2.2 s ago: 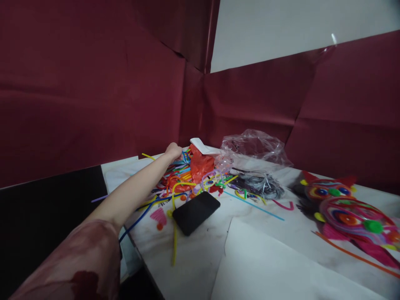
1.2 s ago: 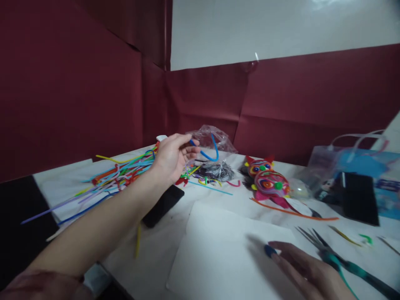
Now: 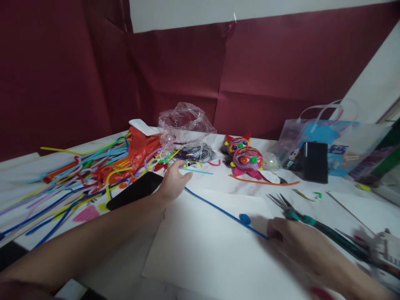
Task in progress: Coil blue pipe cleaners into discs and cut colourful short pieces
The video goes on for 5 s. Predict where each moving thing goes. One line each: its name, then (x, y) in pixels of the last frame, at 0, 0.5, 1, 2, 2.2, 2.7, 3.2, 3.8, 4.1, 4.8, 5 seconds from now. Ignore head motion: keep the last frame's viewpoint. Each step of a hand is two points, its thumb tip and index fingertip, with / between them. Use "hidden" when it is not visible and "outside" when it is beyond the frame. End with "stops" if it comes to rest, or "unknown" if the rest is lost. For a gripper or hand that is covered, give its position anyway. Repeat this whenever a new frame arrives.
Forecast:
blue pipe cleaner: (225, 212) (217, 235) (188, 211) (255, 215) (262, 208) (228, 239) (222, 231) (215, 192) (201, 196) (208, 206) (208, 206)
left hand: (191, 173)/(188, 166) (268, 223)/(260, 230) (254, 241)/(254, 245) (248, 213)/(249, 219) (257, 210)/(258, 217) (273, 207)/(269, 212) (277, 217)/(267, 219) (259, 235)/(260, 238) (258, 196)/(256, 197) (259, 214)/(259, 220) (257, 216)/(257, 222)
right hand: (278, 237)/(274, 245) (266, 217)/(268, 228) (267, 210)/(267, 222) (263, 221)/(256, 225) (266, 212)/(263, 217) (280, 203)/(275, 213) (275, 210)/(274, 219) (261, 242)/(270, 255) (275, 202)/(269, 217) (265, 208)/(265, 221) (263, 215)/(265, 227)

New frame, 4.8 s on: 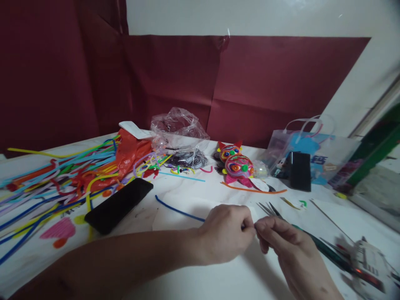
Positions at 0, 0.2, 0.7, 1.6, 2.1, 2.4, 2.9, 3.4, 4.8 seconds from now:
blue pipe cleaner: (200, 219) (199, 219) (204, 221) (202, 216) (199, 216) (200, 219) (200, 219) (200, 223) (200, 276)
left hand: (252, 228)/(252, 234) (249, 230)/(250, 237) (260, 278)/(255, 277) (261, 235)/(263, 222) (255, 230)/(247, 236) (256, 237)/(251, 239) (252, 255)/(246, 261) (252, 231)/(248, 242) (260, 238)/(256, 234)
right hand: (257, 221)/(257, 235) (255, 229)/(257, 241) (255, 280)/(267, 292) (260, 225)/(266, 244) (262, 222)/(267, 250) (259, 227)/(267, 251) (266, 248)/(286, 274) (259, 227)/(271, 254) (261, 226)/(264, 241)

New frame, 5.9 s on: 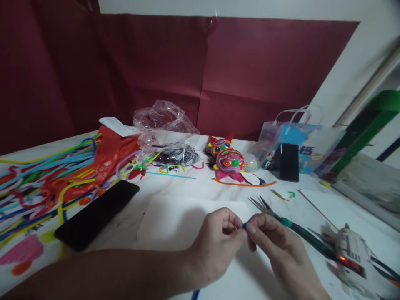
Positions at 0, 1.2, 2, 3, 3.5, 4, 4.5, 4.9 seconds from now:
blue pipe cleaner: (196, 293) (198, 288) (183, 271) (189, 261) (190, 268) (184, 260) (199, 275) (183, 273)
left hand: (245, 231)/(242, 232) (239, 227)/(237, 232) (241, 254)/(235, 254) (245, 248)/(241, 243) (246, 230)/(236, 228) (250, 256)/(241, 250) (244, 225)/(234, 227) (256, 263)/(245, 262)
right hand: (248, 224)/(249, 236) (239, 219)/(243, 234) (239, 251)/(251, 265) (241, 234)/(261, 259) (247, 221)/(253, 248) (245, 238)/(265, 267) (248, 217)/(254, 239) (246, 240)/(257, 267)

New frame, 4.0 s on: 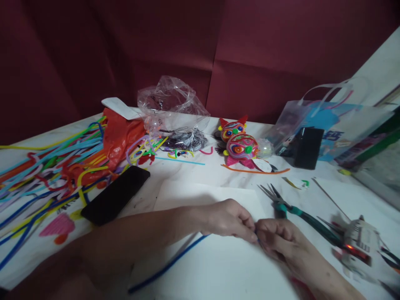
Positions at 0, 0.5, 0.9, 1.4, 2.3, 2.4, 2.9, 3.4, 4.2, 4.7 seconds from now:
blue pipe cleaner: (196, 242) (210, 255) (195, 253) (202, 250) (200, 249) (200, 250) (191, 246) (216, 259) (212, 260) (196, 249)
left hand: (261, 245)/(251, 238) (256, 216)/(245, 216) (266, 251)/(255, 249) (258, 227)/(248, 226) (261, 235)/(246, 230) (260, 233)/(246, 228) (254, 261)/(245, 252) (256, 224)/(247, 224) (253, 221)/(246, 221) (253, 239)/(247, 236)
right hand: (256, 229)/(273, 252) (261, 209)/(263, 228) (257, 231)/(265, 251) (262, 214)/(265, 231) (255, 219)/(258, 234) (255, 218)/(258, 233) (250, 247)/(258, 260) (255, 215)/(257, 227) (254, 214)/(255, 225) (251, 223)/(255, 237)

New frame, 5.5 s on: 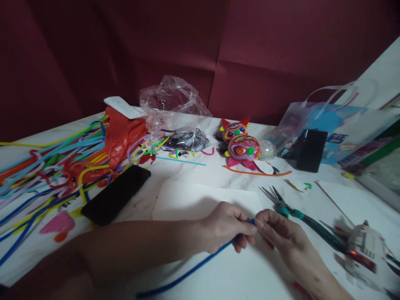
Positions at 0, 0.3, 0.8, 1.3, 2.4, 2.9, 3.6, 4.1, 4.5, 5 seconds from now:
blue pipe cleaner: (206, 260) (194, 245) (215, 261) (196, 244) (200, 245) (203, 252) (204, 251) (244, 261) (262, 262) (264, 261)
left hand: (258, 231)/(251, 230) (253, 254)/(246, 249) (258, 226)/(248, 226) (255, 258)/(247, 251) (256, 230)/(248, 232) (259, 231)/(250, 231) (257, 229)/(252, 236) (252, 222)/(247, 230) (251, 222)/(253, 226) (255, 217)/(250, 224)
right hand: (255, 217)/(256, 231) (249, 235)/(255, 252) (255, 216)/(257, 230) (249, 240)/(257, 256) (257, 219)/(259, 234) (256, 219)/(259, 234) (254, 221)/(257, 236) (253, 218)/(254, 228) (253, 221)/(260, 236) (256, 217)/(258, 233)

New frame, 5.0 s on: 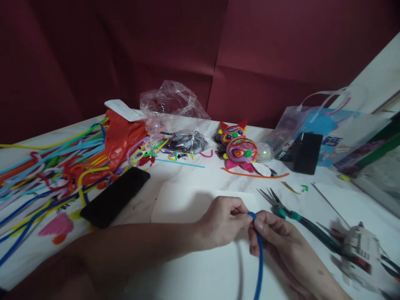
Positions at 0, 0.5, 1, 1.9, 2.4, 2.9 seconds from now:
blue pipe cleaner: (261, 262) (281, 271) (278, 266) (291, 271) (279, 268) (284, 270)
left hand: (252, 218)/(248, 225) (255, 222)/(252, 227) (252, 220)/(256, 216) (250, 226)/(249, 234) (252, 216)/(253, 222) (253, 222)/(253, 229)
right hand: (253, 218)/(255, 234) (256, 219)/(259, 233) (256, 215)/(259, 231) (260, 220)/(261, 235) (257, 218)/(263, 234) (259, 217)/(265, 235)

